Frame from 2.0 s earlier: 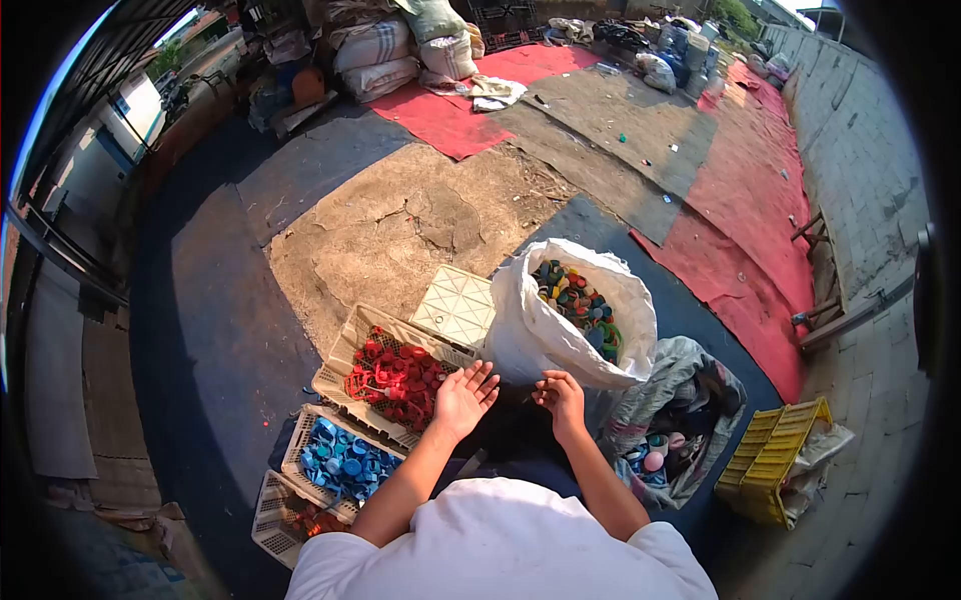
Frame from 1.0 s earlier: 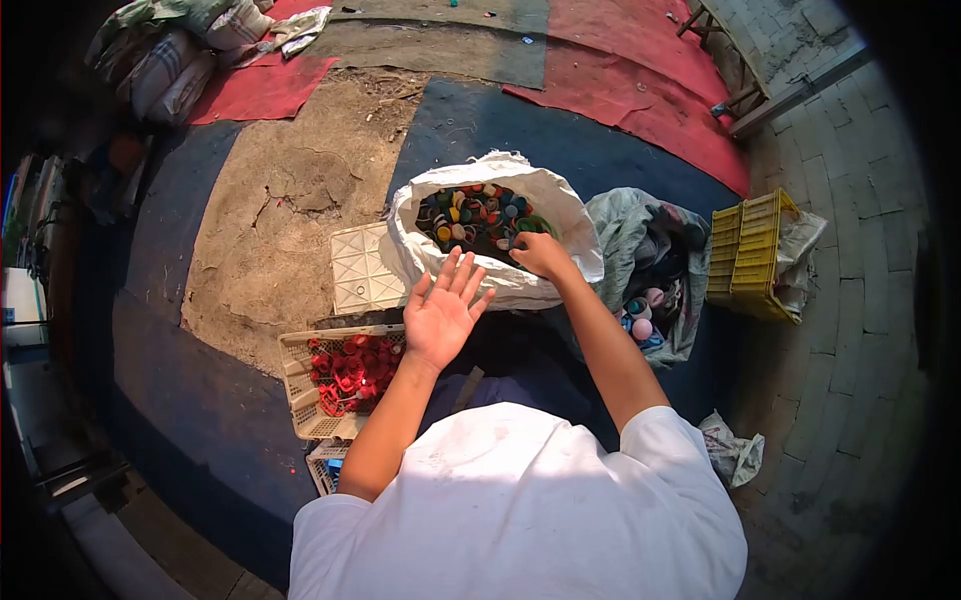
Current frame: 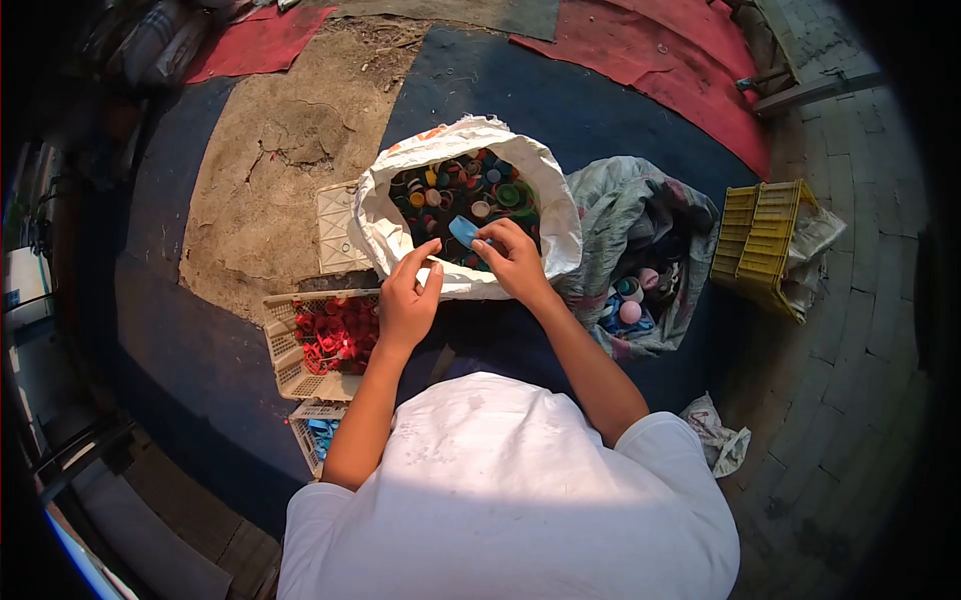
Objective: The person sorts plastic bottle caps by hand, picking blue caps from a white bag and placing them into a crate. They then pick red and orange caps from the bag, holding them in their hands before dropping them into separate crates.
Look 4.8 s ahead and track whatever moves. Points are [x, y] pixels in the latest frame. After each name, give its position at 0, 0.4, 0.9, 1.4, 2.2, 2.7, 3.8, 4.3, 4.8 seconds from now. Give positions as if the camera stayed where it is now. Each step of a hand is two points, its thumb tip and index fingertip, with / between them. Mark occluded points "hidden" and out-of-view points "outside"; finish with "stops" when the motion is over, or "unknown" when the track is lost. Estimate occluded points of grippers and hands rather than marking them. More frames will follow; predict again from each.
large blue lid: [466, 232] [406, 282] [400, 290] [387, 289] [387, 276] [393, 267] [387, 285] [378, 286] [374, 283]
blue water-jug cap: hidden hidden hidden hidden hidden [492, 204] [383, 247] [374, 249] [371, 247]
left hand: [438, 266]/[438, 244] [381, 249]/[420, 228] [369, 264]/[395, 240] [359, 265]/[385, 232] [359, 250]/[383, 222] [365, 243]/[390, 213] [355, 260]/[374, 223] [345, 263]/[363, 226] [344, 257]/[361, 223]
right hand: [474, 245]/[476, 240] [424, 261]/[424, 271] [516, 247]/[518, 236] [516, 252]/[520, 243] [509, 237]/[516, 208] [490, 209]/[501, 193] [490, 229]/[490, 211] [493, 231]/[495, 215] [493, 224]/[500, 213]

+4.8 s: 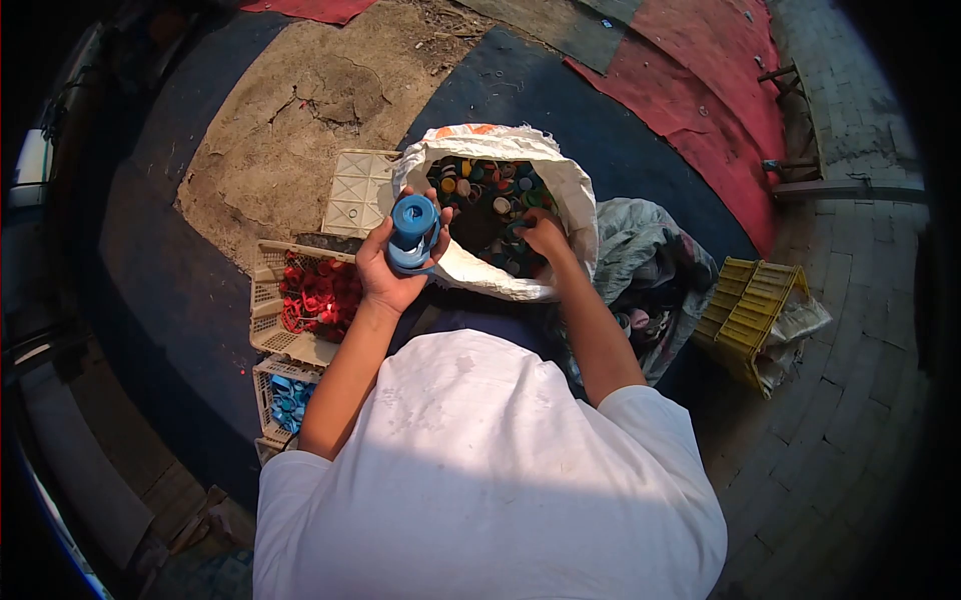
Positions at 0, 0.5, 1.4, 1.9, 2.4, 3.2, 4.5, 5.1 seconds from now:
large blue lid: [408, 252] [414, 249] [418, 251] [410, 257] [403, 257] [411, 255] [446, 229] [452, 220]
blue water-jug cap: [416, 216] [425, 213] [420, 216] [414, 224] [404, 224] [413, 223] [453, 196] [458, 187]
small teal cap with ring: [524, 225] [517, 214] [444, 224] [438, 230] [428, 232] [438, 230] [481, 212] [485, 203]
small teal cap with ring: hidden hidden hidden hidden hidden hidden [554, 192] [560, 170]
left hand: [387, 218]/[411, 190] [397, 210]/[423, 185] [392, 212]/[422, 195] [388, 219]/[416, 201] [379, 220]/[408, 202] [386, 217]/[418, 200] [428, 186]/[453, 173] [436, 175]/[460, 165]
right hand: [516, 229]/[525, 220] [517, 220]/[516, 210] [435, 246]/[445, 209] [504, 227]/[510, 217] [507, 264]/[511, 236] [519, 244]/[524, 238] [547, 207]/[560, 204] [555, 189]/[572, 181]

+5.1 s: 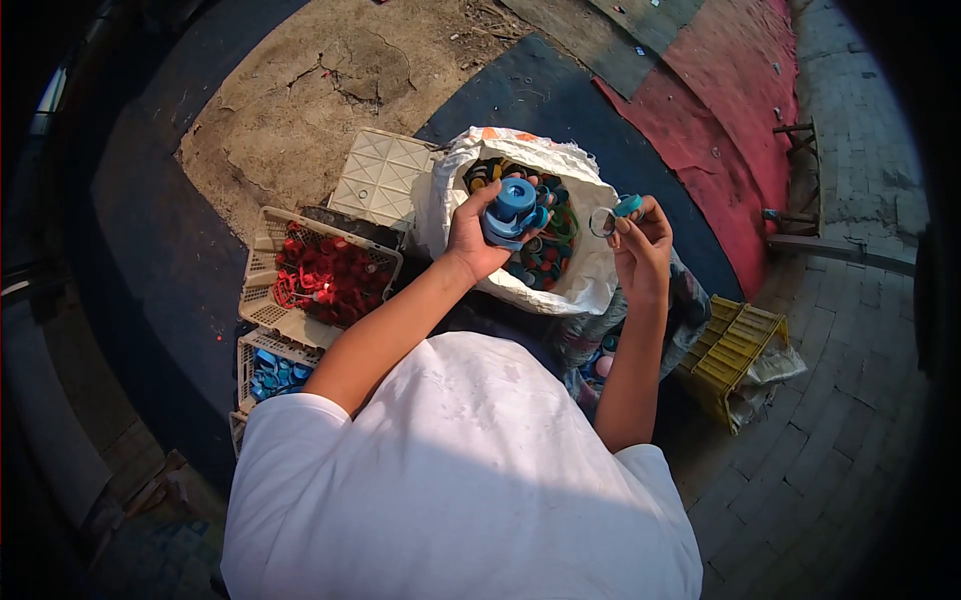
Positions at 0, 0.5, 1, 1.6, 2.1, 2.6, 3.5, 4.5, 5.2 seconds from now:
large blue lid: [503, 228] [513, 231] [500, 220] [491, 194] [427, 222] [346, 337] [297, 409] [298, 386] [298, 386]
blue water-jug cap: [515, 196] [526, 195] [513, 195] [532, 185] [437, 212] [329, 354] [266, 448] hidden hidden
small teal cap with ring: [626, 206] [544, 217] [484, 238] [508, 240] [455, 278] [368, 385] [292, 458] hidden hidden
left hand: [497, 180]/[519, 175] [504, 175]/[529, 174] [492, 178]/[515, 178] [484, 164]/[513, 152] [387, 217]/[416, 185] [300, 375]/[305, 335] [260, 465]/[255, 448] [280, 450]/[283, 437] [301, 420]/[306, 413]
right hand: [619, 222]/[634, 218] [544, 241]/[555, 234] [507, 261]/[504, 240] [583, 189]/[554, 156] [511, 210]/[480, 169] [364, 324]/[328, 312] [267, 425]/[264, 425] [284, 409]/[292, 404] [366, 390]/[361, 386]

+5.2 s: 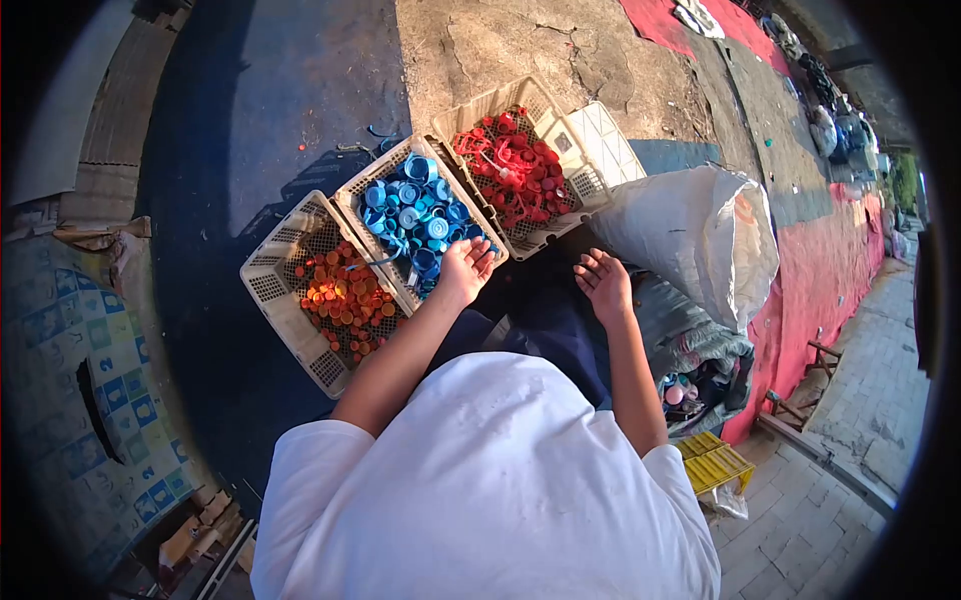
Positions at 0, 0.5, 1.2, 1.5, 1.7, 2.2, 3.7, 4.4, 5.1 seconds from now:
left hand: [466, 242]/[477, 240] [614, 221]/[621, 224] [766, 279]/[763, 275] [745, 296]/[753, 289] [721, 284]/[725, 285] [719, 284]/[722, 289] [763, 273]/[768, 262] [755, 255]/[755, 251] [764, 242]/[759, 251]
right hand: [605, 256]/[592, 252] [715, 291]/[711, 285] [761, 311]/[764, 306] [752, 307]/[752, 302] [747, 299]/[747, 294] [708, 274]/[709, 266] [760, 273]/[756, 264] stops

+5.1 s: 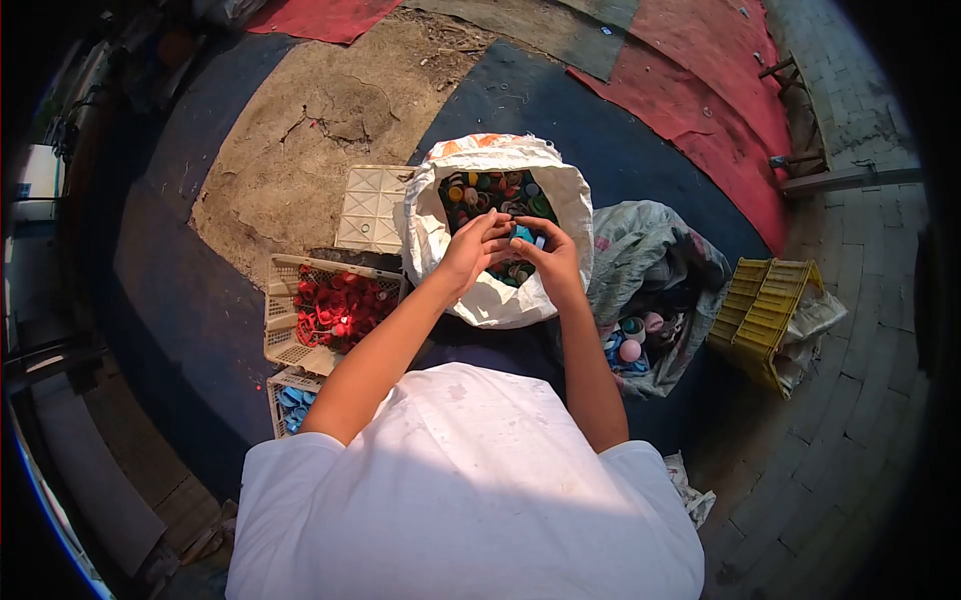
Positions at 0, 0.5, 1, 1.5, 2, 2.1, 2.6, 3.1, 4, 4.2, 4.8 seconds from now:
small turquoise cap: [522, 235] [522, 235] [483, 249] hidden hidden hidden hidden hidden [490, 256] [485, 252] [472, 244]
pale blue cap: [539, 242] [538, 244] [535, 254] hidden hidden hidden [521, 251] [525, 250] [527, 258] [524, 261] [549, 245]
left hand: [492, 210]/[509, 214] [490, 218]/[504, 222] [517, 242]/[511, 231] [517, 257]/[512, 235] [512, 255]/[504, 234] [513, 254]/[505, 233] [510, 246]/[506, 225] [510, 256]/[509, 236] [503, 257]/[501, 236] [504, 256]/[503, 235] [469, 212]/[486, 213]
right hand: [514, 243]/[517, 223] [515, 241]/[520, 221] [550, 224]/[520, 226] [544, 228]/[519, 239] [531, 229]/[510, 242] [532, 227]/[510, 236] [528, 227]/[517, 223] [524, 234]/[525, 230] [523, 233]/[518, 245] [517, 230]/[515, 244] [521, 235]/[523, 238]

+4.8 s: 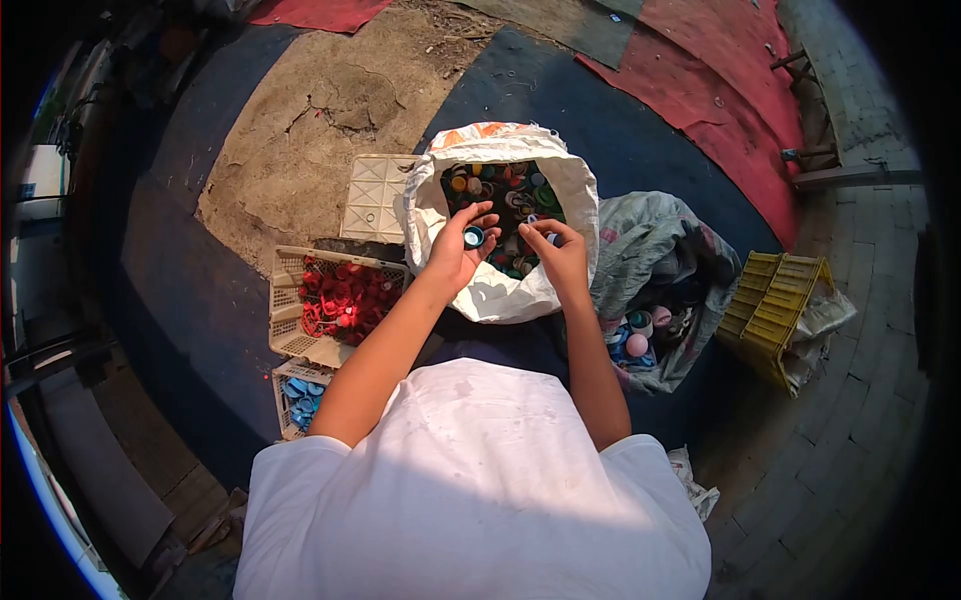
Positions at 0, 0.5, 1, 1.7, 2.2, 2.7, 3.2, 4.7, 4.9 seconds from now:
small turquoise cap: [473, 237] [483, 235] [490, 233] [470, 229] [463, 229] [448, 240] stops
pale blue cap: [553, 238] [521, 248] [504, 232] [482, 212] [478, 220] [463, 230] [460, 239] [464, 221] [463, 220]
left hand: [470, 205]/[487, 206] [460, 207]/[487, 197] [473, 213]/[500, 208] [449, 209]/[482, 201] [451, 210]/[474, 202] [439, 221]/[460, 212] [433, 234]/[456, 223] [433, 213]/[454, 204] [429, 215]/[451, 202]
right hand: [523, 228]/[526, 231] [484, 252]/[488, 228] [492, 204]/[494, 202] [492, 211]/[483, 194] [519, 207]/[509, 179] [521, 196]/[522, 178] [524, 185]/[522, 170] [472, 263]/[454, 229] [471, 260]/[456, 236]

